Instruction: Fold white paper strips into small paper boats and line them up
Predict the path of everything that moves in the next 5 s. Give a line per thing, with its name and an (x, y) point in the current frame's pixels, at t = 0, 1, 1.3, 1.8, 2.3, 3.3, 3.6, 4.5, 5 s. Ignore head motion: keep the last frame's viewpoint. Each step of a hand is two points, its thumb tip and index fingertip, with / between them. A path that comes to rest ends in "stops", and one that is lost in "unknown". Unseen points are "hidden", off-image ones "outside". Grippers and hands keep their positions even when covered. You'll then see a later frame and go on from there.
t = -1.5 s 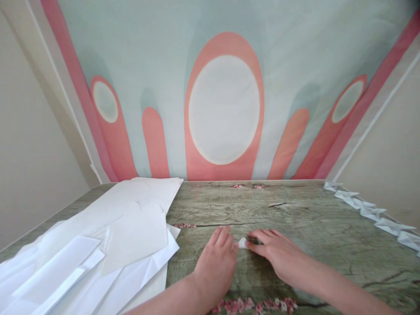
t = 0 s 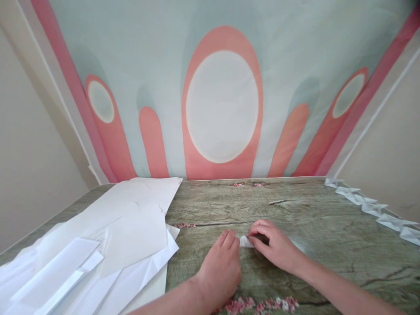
small white paper boat: (245, 242) (240, 245) (241, 245) (243, 244) (243, 247) (242, 232) (242, 239) stops
left hand: (241, 266)/(238, 251) (239, 252)/(238, 242) (239, 251)/(239, 246) (241, 247)/(240, 248) (240, 249)/(240, 251) (236, 236)/(239, 237) (242, 242)/(241, 238) (238, 239)/(239, 235) (236, 237)/(237, 236)
right hand: (255, 238)/(252, 243) (246, 247)/(248, 246) (244, 249)/(243, 250) (246, 247)/(247, 250) (245, 247)/(249, 252) (251, 235)/(250, 242) (250, 242)/(249, 248) (250, 241)/(251, 246) (247, 240)/(247, 243)

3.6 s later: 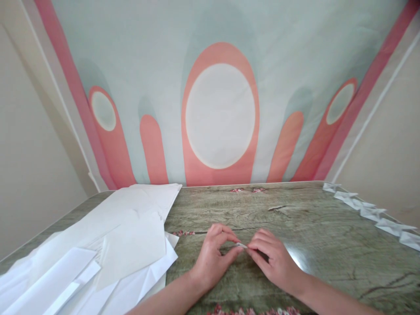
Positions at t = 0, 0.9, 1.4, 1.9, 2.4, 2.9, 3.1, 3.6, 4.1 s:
small white paper boat: (241, 246) (240, 245) (240, 243) (241, 250) (242, 252) (242, 257) (243, 256) (239, 246) (239, 237)
left hand: (241, 249)/(240, 245) (238, 247)/(239, 243) (236, 244)/(237, 243) (237, 249)/(237, 250) (238, 250)/(239, 251) (240, 256)/(240, 255) (240, 255)/(241, 255) (234, 244)/(235, 247) (224, 237)/(226, 238)
right hand: (250, 249)/(249, 256) (250, 249)/(251, 254) (247, 247)/(247, 250) (247, 250)/(249, 258) (246, 251)/(243, 252) (246, 253)/(245, 256) (247, 253)/(244, 256) (250, 244)/(246, 249) (253, 235)/(251, 239)

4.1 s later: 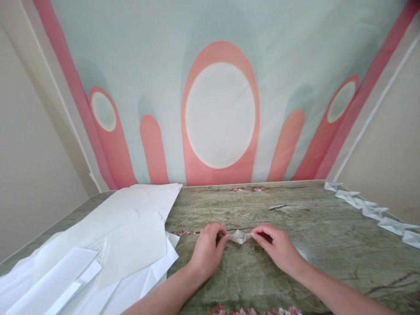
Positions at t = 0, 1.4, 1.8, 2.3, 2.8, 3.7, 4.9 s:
small white paper boat: (240, 237) (239, 238) (240, 237) (239, 238) (241, 240) (240, 240) outside
left hand: (225, 237)/(227, 238) (228, 240)/(230, 233) (229, 239)/(231, 239) (226, 237)/(229, 241) (228, 241)/(230, 241) (229, 246)/(232, 241) (232, 241)/(234, 239)
right hand: (254, 235)/(252, 239) (254, 238)/(250, 237) (252, 239)/(249, 238) (253, 237)/(251, 241) (253, 236)/(250, 238) (251, 242)/(247, 238) outside

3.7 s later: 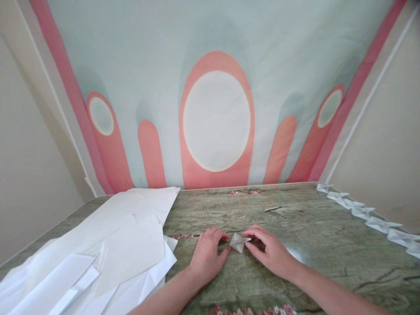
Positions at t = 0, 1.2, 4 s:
small white paper boat: (237, 242) outside hidden
left hand: (227, 248)/(229, 243) (229, 243)/(231, 241) outside/(166, 301)
right hand: (248, 243)/(244, 239) outside (156, 293)/(160, 288)

